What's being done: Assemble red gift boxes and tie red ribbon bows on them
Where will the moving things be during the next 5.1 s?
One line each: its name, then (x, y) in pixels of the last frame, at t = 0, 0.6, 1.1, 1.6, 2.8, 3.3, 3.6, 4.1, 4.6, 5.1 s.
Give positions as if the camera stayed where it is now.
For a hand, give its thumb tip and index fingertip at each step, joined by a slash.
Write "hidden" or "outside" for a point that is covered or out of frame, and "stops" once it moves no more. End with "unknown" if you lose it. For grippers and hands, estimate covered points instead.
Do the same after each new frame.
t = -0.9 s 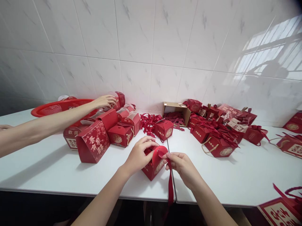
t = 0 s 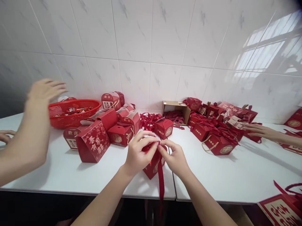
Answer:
red satin ribbon: (160, 171) (170, 166) (171, 175) (169, 175) (160, 151) (156, 153) (155, 152) (155, 151) (157, 150) (160, 150)
left hand: (155, 142)/(158, 141) (144, 149)/(144, 147) (145, 154)/(144, 145) (141, 146)/(148, 144) (145, 150)/(141, 160) (136, 154)/(133, 167) (136, 156)/(137, 166) (132, 147)/(134, 145) (123, 131)/(123, 128) (147, 112)/(149, 109)
right hand: (160, 145)/(157, 142) (182, 141)/(180, 145) (152, 149)/(155, 154) (151, 148)/(152, 153) (174, 152)/(176, 155) (174, 161)/(177, 174) (171, 158)/(168, 173) (183, 150)/(180, 148) (191, 136)/(189, 134) (181, 114)/(179, 113)

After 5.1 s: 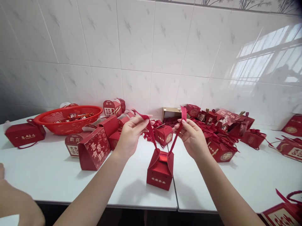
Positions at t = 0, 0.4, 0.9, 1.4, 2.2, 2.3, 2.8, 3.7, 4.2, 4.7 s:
red gift box with gold lettering: (160, 171) (161, 170) (160, 176) (159, 176) (158, 176) (158, 175) (158, 176) (157, 175) (158, 175) (161, 185)
red satin ribbon: (163, 156) (162, 157) (167, 141) (170, 138) (161, 141) (160, 147) (158, 164) (157, 166) (157, 165) (159, 169)
left hand: (150, 120)/(152, 117) (157, 114)/(160, 119) (174, 126)/(170, 136) (170, 138)/(168, 148) (150, 152)/(151, 145) (136, 157)/(136, 152) (125, 168)/(122, 173) (151, 163)/(145, 162) (143, 173)/(140, 175) (159, 164)/(164, 166)
right hand: (182, 121)/(180, 121) (181, 117)/(178, 117) (171, 129)/(170, 134) (172, 132)/(170, 141) (182, 140)/(178, 142) (187, 144)/(186, 149) (187, 156)/(188, 149) (164, 166)/(164, 153) (174, 161)/(178, 172) (159, 167)/(160, 172)

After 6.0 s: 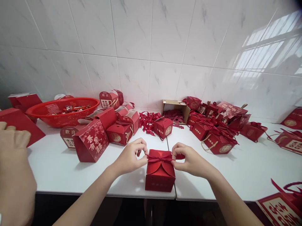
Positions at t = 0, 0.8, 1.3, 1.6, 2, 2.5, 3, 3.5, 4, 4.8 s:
red gift box with gold lettering: (160, 171) (160, 174) (160, 176) (158, 175) (159, 171) (160, 166) (161, 162) stops
red satin ribbon: (160, 159) (160, 162) (157, 167) (156, 165) (158, 161) (160, 155) (162, 151) stops
left hand: (147, 158)/(149, 159) (148, 159)/(142, 165) (142, 166)/(139, 171) (134, 168)/(138, 159) (134, 169)/(137, 159) stops
right hand: (173, 164)/(174, 165) (179, 162)/(179, 157) (177, 169)/(179, 163) (166, 195)/(172, 153) unknown

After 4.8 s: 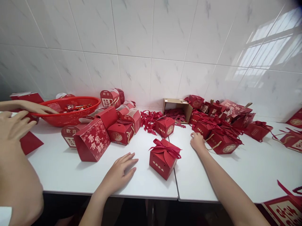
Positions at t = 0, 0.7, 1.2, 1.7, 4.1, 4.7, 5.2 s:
red gift box with gold lettering: (164, 160) (164, 160) (164, 160) (164, 160) (164, 160) (162, 158) (214, 106)
red satin ribbon: (165, 149) (165, 149) (165, 149) (165, 149) (165, 149) (161, 146) (219, 97)
left hand: (135, 168)/(138, 160) (135, 168)/(138, 160) (135, 168)/(138, 160) (135, 168)/(138, 160) (82, 153)/(63, 181) (163, 122)/(156, 115) (167, 123)/(162, 118)
right hand: (190, 137)/(192, 134) (191, 137)/(193, 135) (192, 137)/(195, 135) (189, 137)/(191, 135) (190, 137)/(190, 135) (164, 177)/(165, 143) (213, 101)/(243, 93)

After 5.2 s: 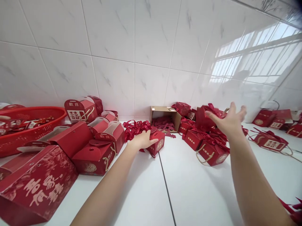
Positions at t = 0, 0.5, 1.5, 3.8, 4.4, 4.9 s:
red gift box with gold lettering: (208, 118) (203, 123) stops
red satin ribbon: (212, 109) (204, 115) stops
red gift box with gold emblem: (155, 142) (162, 150) (161, 151) (161, 151) (158, 151) (154, 156)
red satin ribbon: hidden (142, 137) (148, 136) (185, 163) (179, 168) (176, 173)
left hand: (157, 139)/(151, 132) (146, 135)/(144, 133) (155, 129)/(142, 139) unknown
right hand: (206, 114)/(233, 104) (167, 148)/(161, 134) (157, 128)/(151, 132) (208, 119)/(209, 119) (167, 138)/(170, 138) (162, 140)/(162, 141)

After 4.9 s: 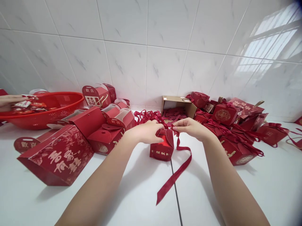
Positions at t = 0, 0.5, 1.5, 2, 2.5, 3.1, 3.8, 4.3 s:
red gift box with gold emblem: (162, 144) (162, 146) (161, 145) (162, 145) (162, 145) (169, 149) stops
red satin ribbon: (184, 165) (185, 164) (187, 161) (185, 158) (174, 148) (180, 157) stops
left hand: (164, 141)/(165, 130) (167, 138)/(168, 134) (166, 121)/(168, 125) (167, 115)/(167, 117) (157, 136)/(155, 136) (161, 137)/(158, 134) (163, 142)/(161, 136) (160, 130)/(159, 132)
right hand: (171, 129)/(171, 130) (171, 136)/(174, 131) (169, 127)/(167, 125) (174, 119)/(172, 118) (220, 98)/(220, 103) (167, 131)/(171, 134) (165, 131)/(170, 136) (164, 131)/(168, 135)

